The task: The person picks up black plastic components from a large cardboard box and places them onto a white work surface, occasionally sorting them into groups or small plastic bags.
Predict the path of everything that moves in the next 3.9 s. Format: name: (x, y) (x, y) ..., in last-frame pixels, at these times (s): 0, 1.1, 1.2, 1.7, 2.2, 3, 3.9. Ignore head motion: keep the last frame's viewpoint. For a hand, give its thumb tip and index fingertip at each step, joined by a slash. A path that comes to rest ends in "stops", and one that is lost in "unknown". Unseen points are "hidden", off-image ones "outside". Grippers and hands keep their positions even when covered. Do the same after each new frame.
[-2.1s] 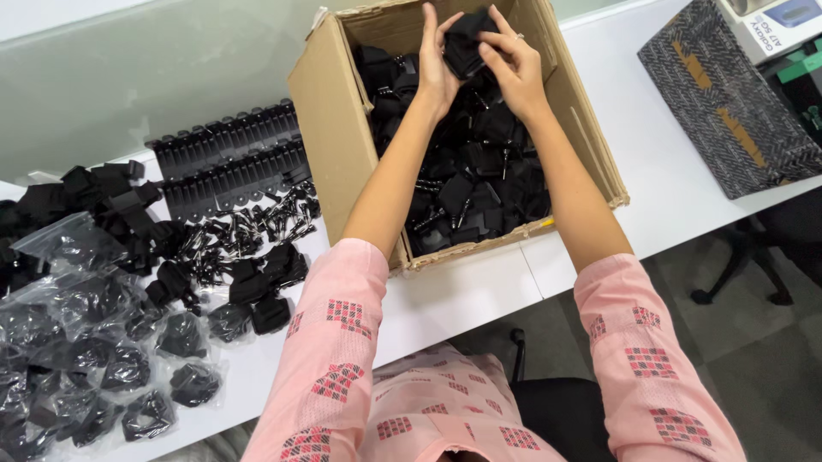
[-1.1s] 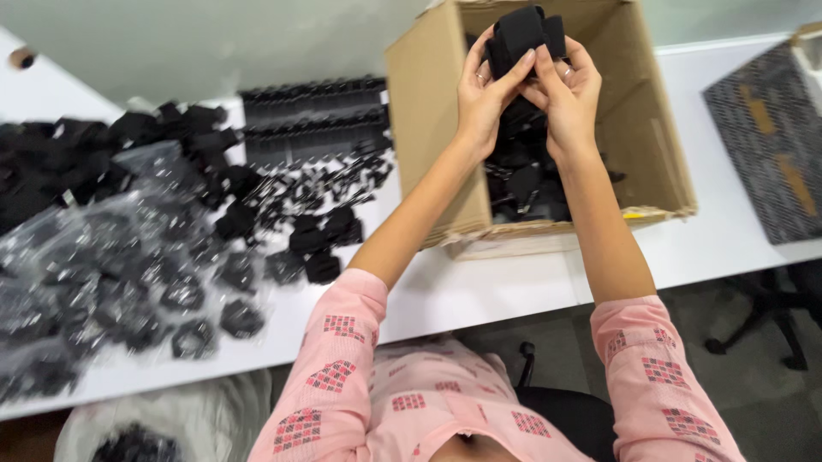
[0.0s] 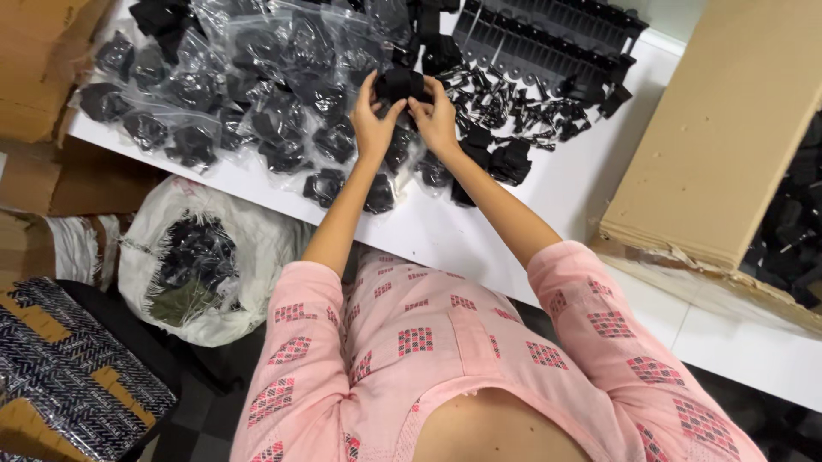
rolled black strap bundle: (399, 86) (371, 65) stops
left hand: (403, 102)/(375, 72) (481, 73)/(488, 44) (537, 76)/(551, 45) (809, 102)/outside (763, 75)/(793, 48) (740, 104)/(780, 70) (802, 51)/outside
right hand: (412, 99)/(421, 78) (489, 90)/(502, 59) (547, 94)/(561, 63) outside outside (757, 104)/(817, 57) (779, 78)/outside

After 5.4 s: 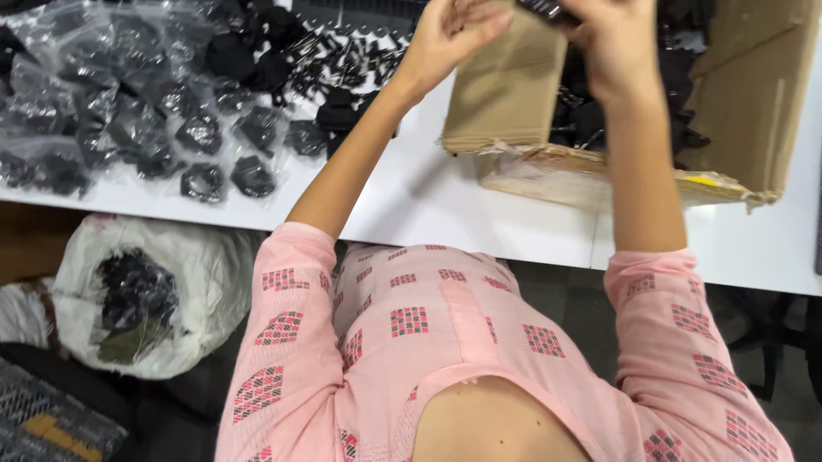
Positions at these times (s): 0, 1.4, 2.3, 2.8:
small black strap with buckle: (545, 9) (308, 109) (324, 101) (324, 101)
left hand: (497, 25)/outside (282, 111)/(289, 115) (571, 31)/(572, 27) unknown
right hand: (539, 5)/outside (330, 114)/(335, 95) unknown

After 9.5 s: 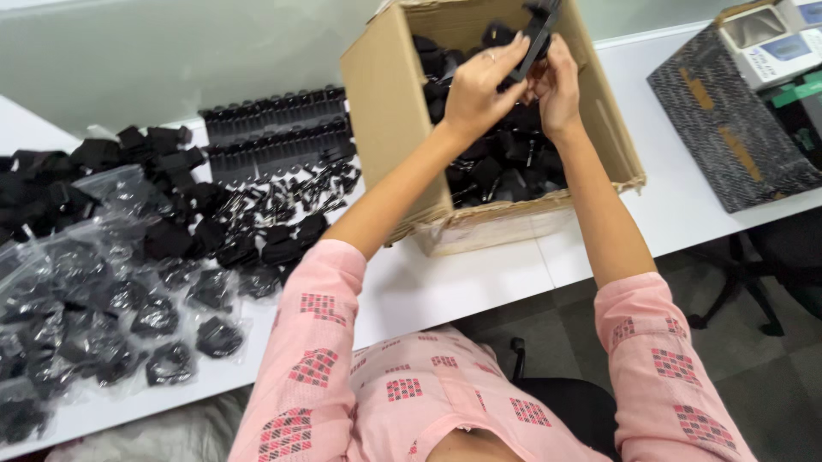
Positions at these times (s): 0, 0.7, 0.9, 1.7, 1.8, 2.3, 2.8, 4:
black plastic phone clamp: (534, 38) (232, 155) (213, 178) (255, 156) (256, 156) (270, 157) (265, 157) (280, 165)
left hand: (520, 81)/(524, 40) (217, 176)/(220, 169) (192, 197)/(198, 194) (254, 164)/(251, 160) (260, 167)/(258, 161) (256, 168)/(255, 165) (257, 170)/(256, 167) (262, 170)/(262, 168)
right hand: (555, 46)/(533, 52) (264, 161)/(263, 161) (245, 184)/(243, 179) (240, 164)/(252, 160) (239, 161)/(252, 157) (285, 170)/(286, 179) (259, 167)/(252, 177) (280, 171)/(261, 186)

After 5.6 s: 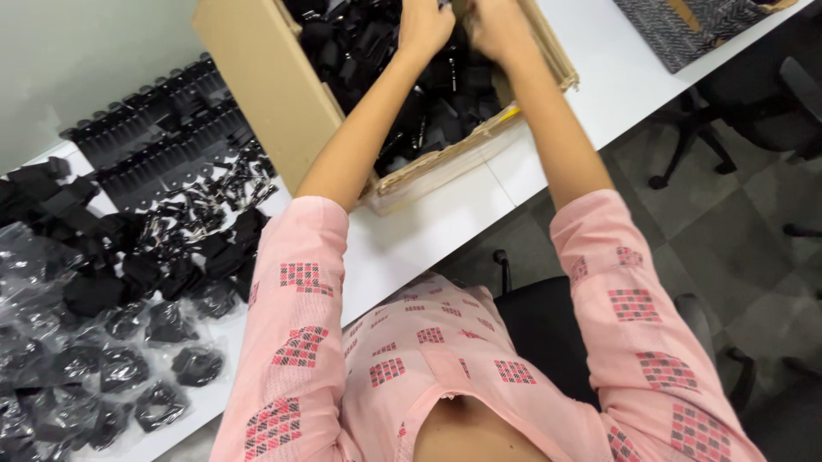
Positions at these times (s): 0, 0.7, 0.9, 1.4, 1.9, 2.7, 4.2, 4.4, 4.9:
black strap with mounting plate: hidden hidden hidden hidden hidden outside (463, 31) stops
left hand: (447, 5)/outside (436, 8)/outside (437, 8)/outside outside outside outside (454, 11)/(458, 8) (453, 10)/(461, 10) (479, 11)/(474, 18)
right hand: (470, 14)/(469, 3) (480, 81)/(475, 63) (482, 85)/(479, 69) (480, 42)/(469, 32) unknown

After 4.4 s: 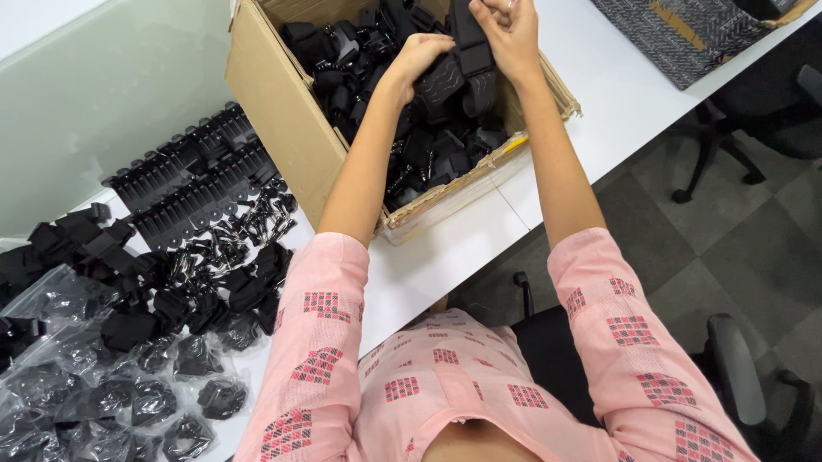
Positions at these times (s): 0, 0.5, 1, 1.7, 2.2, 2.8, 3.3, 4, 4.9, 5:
black strap with mounting plate: (462, 67) (463, 66) (455, 48) (467, 26) (449, 15) (428, 9) (423, 13) (434, 7) (240, 136) (222, 179)
left hand: (451, 46)/(459, 46) (474, 46)/(470, 53) (452, 19)/(450, 21) (452, 26)/(440, 21) (420, 5)/(446, 17) (413, 4)/(411, 14) (421, 6)/(415, 8) (434, 20)/(436, 0) (250, 145)/(204, 125) (238, 183)/(202, 166)
right hand: (476, 4)/outside (474, 9)/outside (473, 8)/(467, 6) (461, 26)/outside (458, 46)/(458, 17) (448, 35)/(470, 4) (444, 44)/outside (456, 28)/(475, 6) (253, 158)/(275, 75) (240, 197)/(237, 134)

